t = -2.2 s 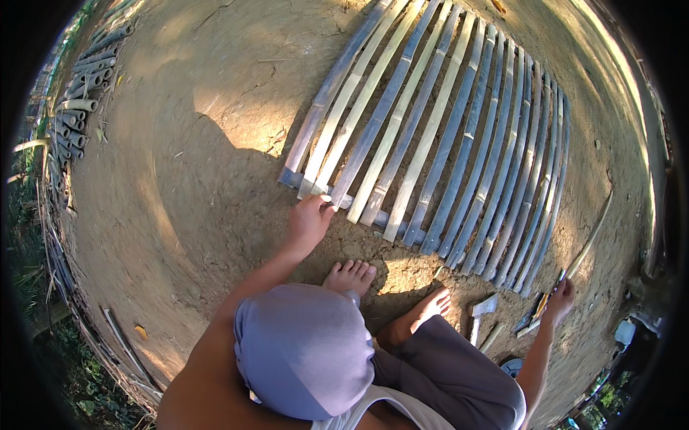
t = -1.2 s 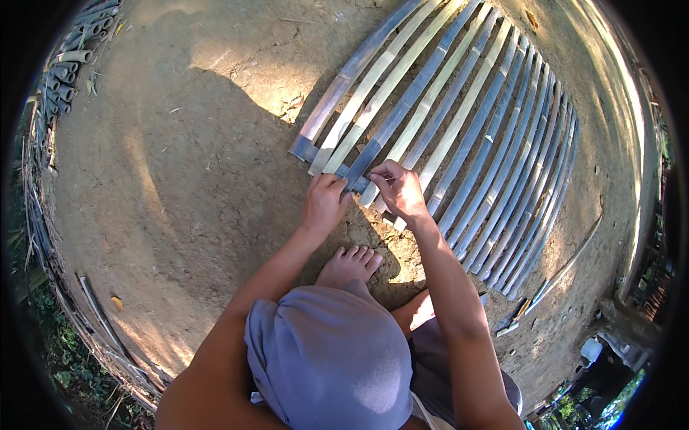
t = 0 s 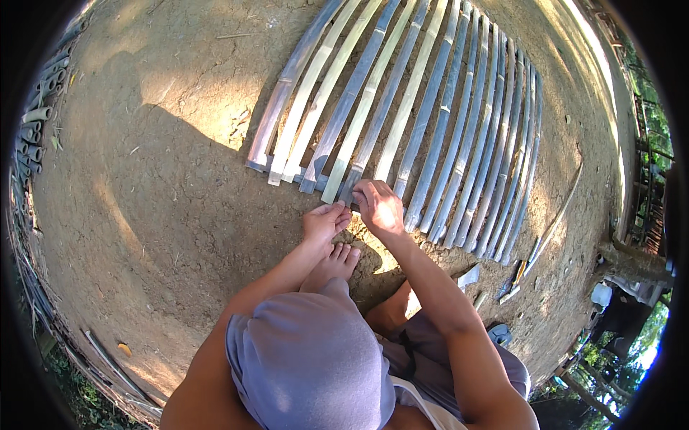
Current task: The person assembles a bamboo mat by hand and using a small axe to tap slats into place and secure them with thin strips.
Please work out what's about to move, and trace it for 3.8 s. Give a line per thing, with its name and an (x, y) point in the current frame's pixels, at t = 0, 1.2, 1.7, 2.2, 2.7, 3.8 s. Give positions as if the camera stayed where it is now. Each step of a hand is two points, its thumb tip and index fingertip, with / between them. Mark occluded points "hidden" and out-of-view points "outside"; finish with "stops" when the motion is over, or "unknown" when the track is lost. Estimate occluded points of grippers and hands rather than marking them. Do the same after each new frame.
small axe: (467, 279) (467, 279) (467, 279) (464, 285) (488, 267) (443, 241)
left hand: (341, 201)/(343, 208) (343, 198)/(341, 189) (343, 194)/(344, 189) (342, 192)/(339, 187) (346, 191)/(346, 186) (347, 192)/(346, 189)
right hand: (357, 194)/(359, 189) (356, 195)/(357, 191) (416, 210)/(408, 193) (446, 301)/(463, 291) (476, 295)/(490, 286) (437, 267)/(446, 247)

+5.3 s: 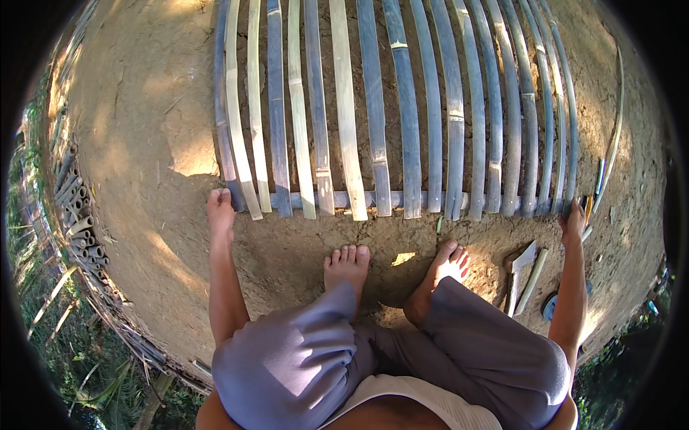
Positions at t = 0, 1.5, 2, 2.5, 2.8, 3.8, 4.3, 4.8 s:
bamboo slat mat: (398, 97) (425, 95) (413, 84) (407, 83) (404, 36) (419, 22) (459, 45) (482, 85)
left hand: (223, 190)/(227, 193) (259, 201)/(261, 205) (251, 191)/(251, 196) (257, 192)/(259, 195) (253, 178)/(255, 181) (215, 167)/(216, 166) (241, 136)/(245, 137) (258, 145)/(263, 151)
right hand: (577, 198)/(571, 199) (588, 180)/(584, 182) (586, 175)/(584, 174) (584, 168)/(591, 167) (580, 166)/(584, 168) (595, 164)/(589, 174) (618, 178)/(609, 193) (614, 187)/(606, 198)

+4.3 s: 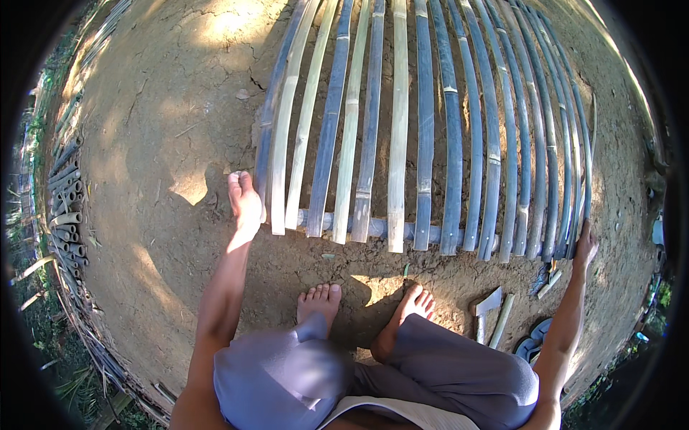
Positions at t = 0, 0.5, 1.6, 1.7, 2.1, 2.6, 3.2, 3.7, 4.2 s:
bamboo slat mat: (431, 113) (446, 147) (428, 140) (425, 135) (441, 142) (461, 156) (471, 174) stops
left hand: (240, 174)/(243, 176) (253, 186)/(256, 192) (292, 197)/(286, 199) (294, 199)/(287, 200) (304, 189)/(298, 188) (373, 214)/(372, 209) (382, 191)/(378, 189) (383, 216)/(380, 212) (384, 218)/(382, 214)
right hand: (584, 218)/(577, 234) (582, 228)/(575, 240) (429, 230)/(437, 207) (424, 231)/(433, 208) (422, 229)/(429, 209) (415, 224)/(423, 214) (389, 237)/(386, 212) (390, 236)/(392, 209) (409, 225)/(405, 204)

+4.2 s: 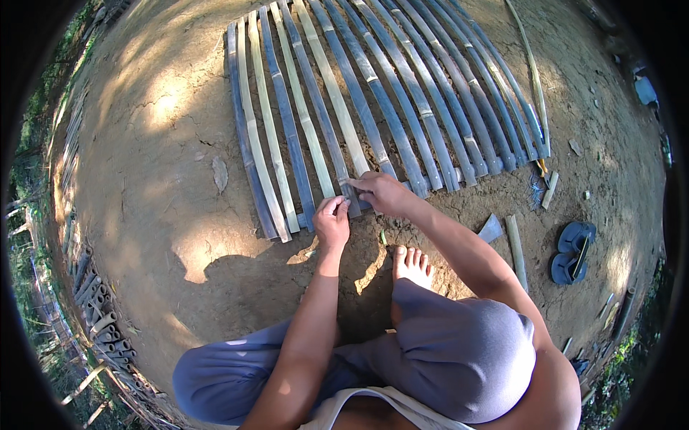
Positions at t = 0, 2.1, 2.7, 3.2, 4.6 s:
small axe: (490, 231) (490, 231) (487, 245) (491, 256) (428, 195)
left hand: (345, 201)/(342, 198) (244, 209)/(247, 211) (337, 201)/(334, 198) (343, 203)/(340, 200) (349, 201)/(346, 199)
right hand: (366, 196)/(352, 179) (373, 252)/(373, 250) (491, 250)/(496, 240) (512, 258)/(525, 245) (420, 232)/(437, 213)

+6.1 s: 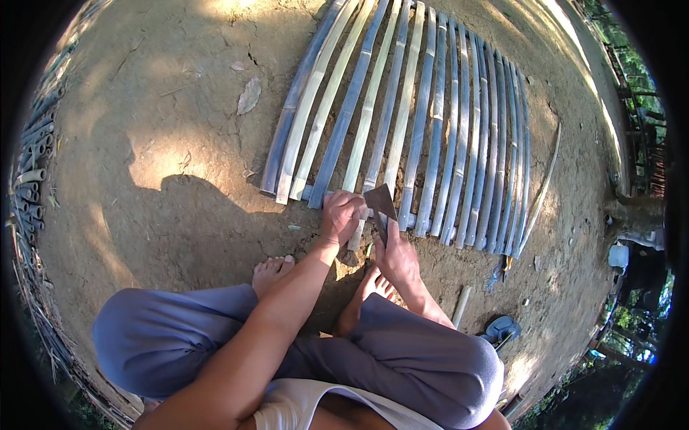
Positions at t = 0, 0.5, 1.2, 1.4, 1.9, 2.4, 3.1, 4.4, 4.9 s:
small axe: (382, 213) (408, 217) (398, 217) (397, 216) (400, 222) (393, 223) (419, 225) (438, 240) (388, 225)
left hand: (362, 206)/(362, 205) (354, 203)/(358, 194) (367, 216)/(366, 201) (367, 215)/(365, 200) (358, 180)/(362, 159) unknown
right hand: (380, 241)/(395, 214) (393, 241)/(412, 219) (385, 243)/(405, 220) (384, 241)/(403, 219) (387, 246)/(405, 226) (384, 251)/(397, 231) (392, 241)/(404, 218) (396, 239)/(410, 215) (386, 244)/(392, 219)

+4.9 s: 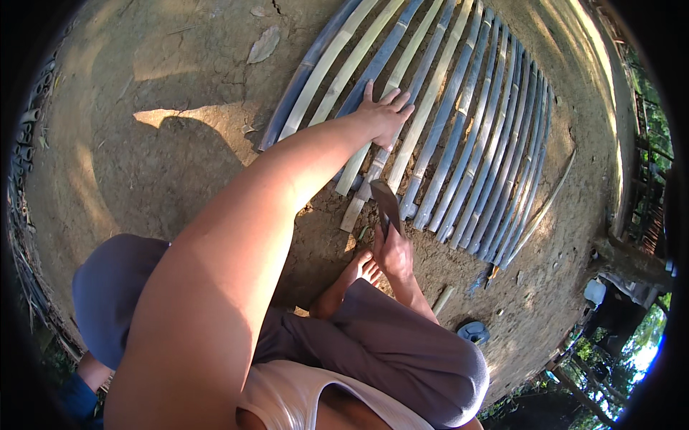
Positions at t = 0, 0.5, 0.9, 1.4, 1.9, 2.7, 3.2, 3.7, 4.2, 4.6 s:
bamboo slat mat: (445, 116) (445, 116) (445, 116) (445, 116) (445, 116) (445, 116) (446, 126) (439, 126) (433, 142) (441, 128)
small axe: (386, 212) (394, 197) (393, 192) (432, 234) (380, 189) (414, 274) stops
short flat bamboo offcut: (351, 216) (351, 216) (351, 216) (351, 216) (351, 216) (351, 216) (355, 219) (358, 204) (359, 219) (359, 219)
right hand: (380, 230)/(392, 205) (383, 223)/(397, 204) (383, 221)/(400, 196) (389, 228)/(409, 206) (378, 221)/(394, 196) (361, 235)/(369, 228) (353, 202)/(349, 200) (351, 209)/(357, 208) (411, 327)/(421, 330) (341, 259)/(349, 251)

